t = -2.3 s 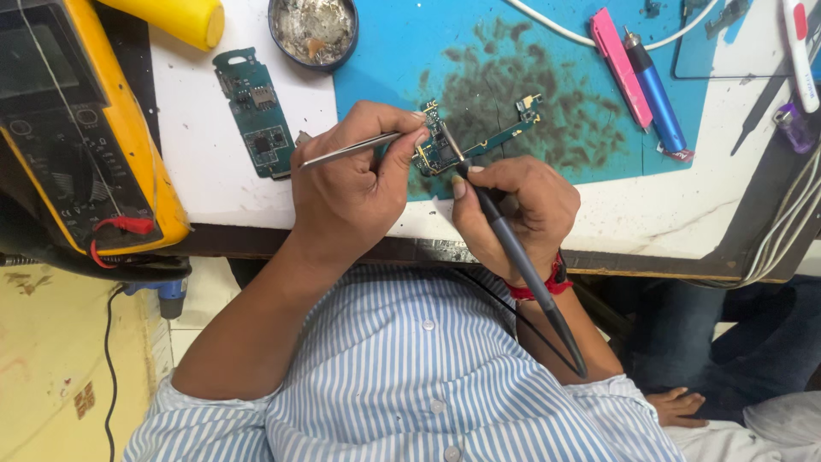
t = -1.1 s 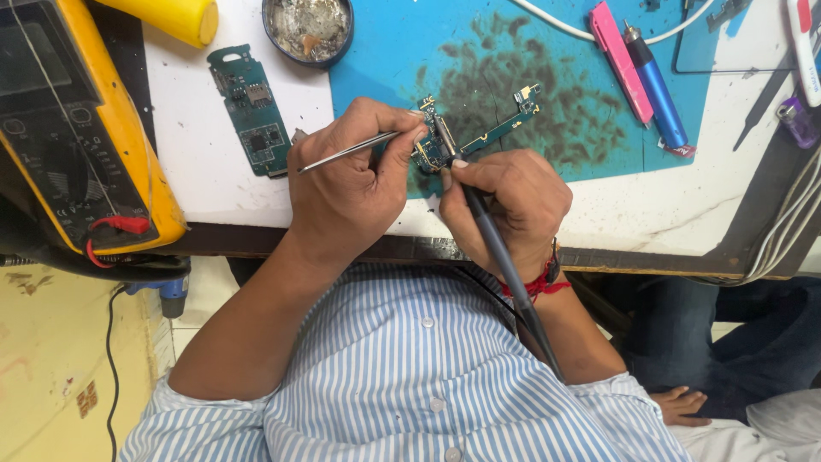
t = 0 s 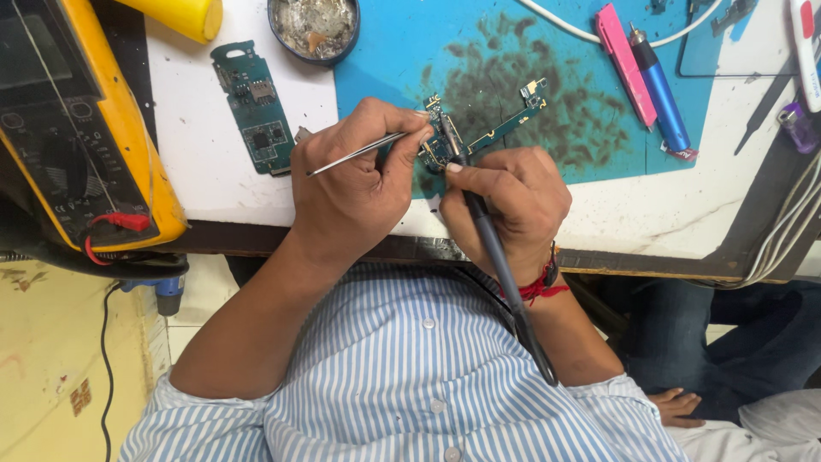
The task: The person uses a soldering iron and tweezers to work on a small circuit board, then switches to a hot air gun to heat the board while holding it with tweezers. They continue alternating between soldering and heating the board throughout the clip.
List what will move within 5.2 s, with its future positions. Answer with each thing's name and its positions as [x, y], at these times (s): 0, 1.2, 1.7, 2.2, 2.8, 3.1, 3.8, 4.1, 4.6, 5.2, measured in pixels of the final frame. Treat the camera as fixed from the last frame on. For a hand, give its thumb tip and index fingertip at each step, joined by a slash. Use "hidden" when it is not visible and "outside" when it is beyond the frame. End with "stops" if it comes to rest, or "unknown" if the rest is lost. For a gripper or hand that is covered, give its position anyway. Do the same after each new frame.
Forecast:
soldering iron with dark grey handle: [493, 244] [513, 234] [513, 233] [513, 235] [512, 237] [513, 237] [514, 237] [514, 237] [509, 231] [508, 228]
right hand: [455, 186]/[463, 177] [462, 168]/[478, 162] [462, 168]/[478, 162] [465, 168]/[482, 165] [460, 173]/[475, 169] [463, 172]/[480, 169] [466, 173]/[483, 170] [464, 173]/[480, 170] [458, 168]/[474, 161] [458, 166]/[477, 158]

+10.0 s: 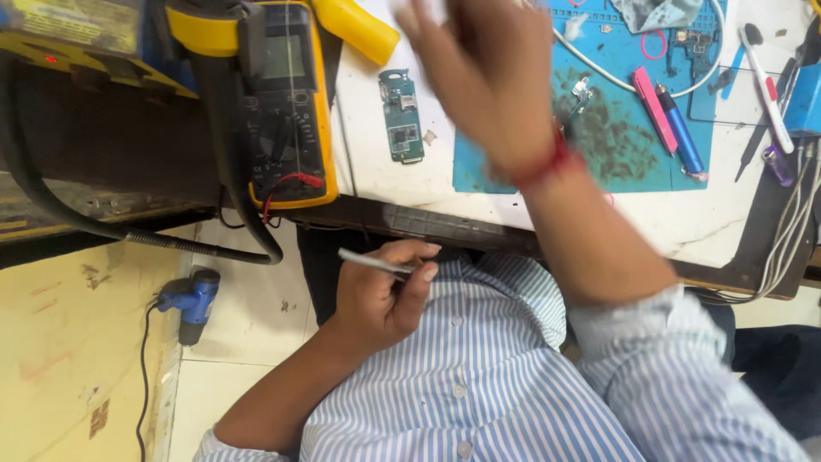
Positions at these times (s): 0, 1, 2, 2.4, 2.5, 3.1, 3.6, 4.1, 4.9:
metal tweezers: [381, 264] [623, 196] [618, 158] [637, 157] [653, 149] [602, 137] [582, 153] stops
black and yellow hot air gun: [208, 45] [196, 26] [468, 79] [527, 82] [542, 74] outside outside outside outside
left hand: [431, 266]/[429, 250] [219, 122]/[177, 102] [418, 166]/[399, 117] [535, 78]/[512, 79] [544, 74]/[514, 82] outside outside/[523, 1] outside/[541, 6] outside/[536, 22]
right hand: [401, 85]/[446, 91] [585, 188]/[598, 172] [576, 169]/[592, 134] [633, 153]/[631, 131] [637, 142]/[643, 123] [583, 134]/[596, 110] [561, 150]/[569, 133] [555, 151]/[565, 134] [554, 151]/[564, 135]

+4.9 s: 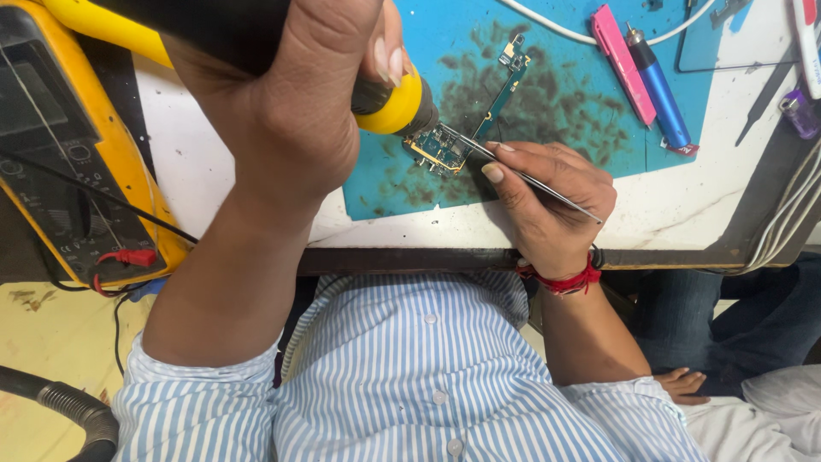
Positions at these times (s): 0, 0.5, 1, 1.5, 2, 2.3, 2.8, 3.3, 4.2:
black and yellow hot air gun: [282, 51] [279, 49] [281, 49] [284, 47] [285, 47] [284, 47] [281, 46] [259, 48] [262, 44]
left hand: outside/[373, 46] outside/[375, 47] outside/[370, 38] outside/[364, 45] outside/[367, 46] outside/[365, 45] outside/[365, 48] outside/[329, 25] outside/[323, 39]

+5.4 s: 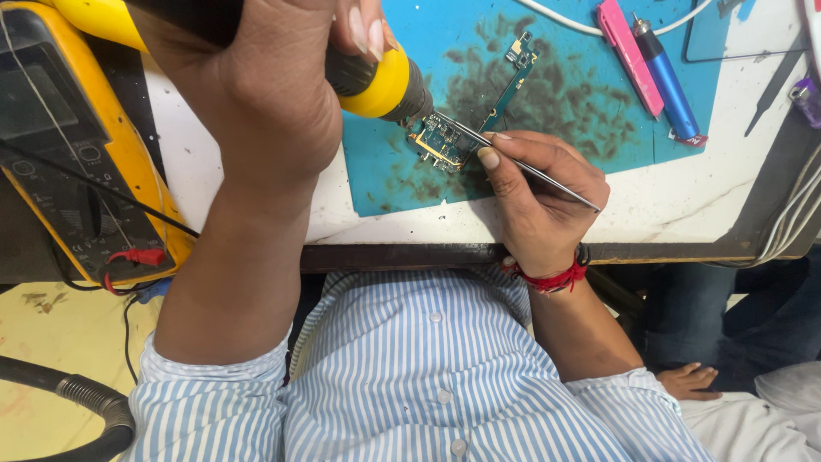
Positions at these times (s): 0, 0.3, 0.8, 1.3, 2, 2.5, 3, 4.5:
metal tweezers: [516, 162] [517, 160] [534, 152] [514, 163] [503, 164] [503, 164] [540, 157] [526, 162]
black and yellow hot air gun: [276, 38] [276, 38] [266, 33] [262, 39] [268, 43] [273, 44] [272, 52] [292, 50]
left hand: outside/[338, 42] outside/[339, 37] outside/[306, 9] outside/[305, 7] outside/[314, 33] outside/[327, 35] outside/[336, 37] outside/[340, 39]
right hand: [489, 155]/[498, 138] [491, 154]/[502, 135] [505, 141]/[520, 123] [487, 158]/[503, 135] [473, 155]/[485, 136] [474, 155]/[488, 138] [515, 157]/[534, 138] [495, 163]/[511, 142]

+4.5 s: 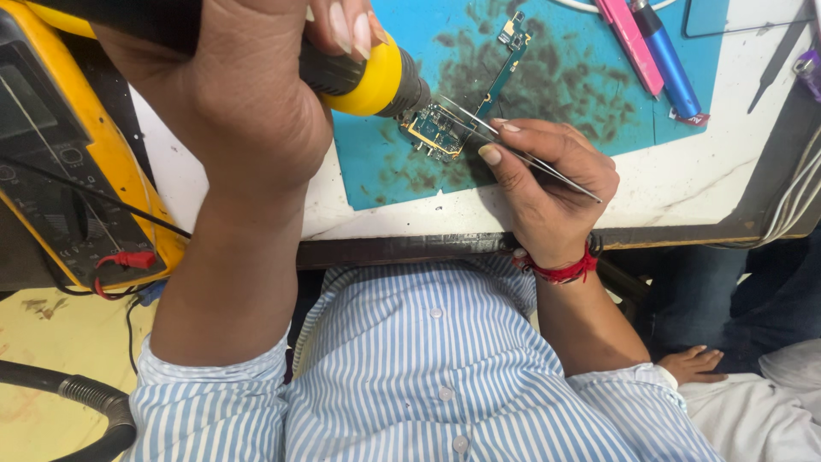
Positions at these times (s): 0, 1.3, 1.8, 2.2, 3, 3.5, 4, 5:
metal tweezers: [520, 151] [538, 142] [545, 157] [543, 157] [548, 145] [570, 150] [567, 145] [581, 120]
black and yellow hot air gun: [263, 41] outside outside outside hidden hidden hidden hidden
left hand: outside/[314, 28] [29, 286]/[67, 247] outside outside [252, 276]/[169, 259] [451, 161]/[397, 74] [406, 155]/[406, 82] [419, 162]/[393, 90]
right hand: [489, 153]/[504, 131] [513, 145]/[535, 120] [521, 157]/[539, 132] [517, 157]/[538, 131] [532, 154]/[549, 122] [560, 156]/[573, 124] [560, 155]/[572, 118] [559, 138]/[580, 93]

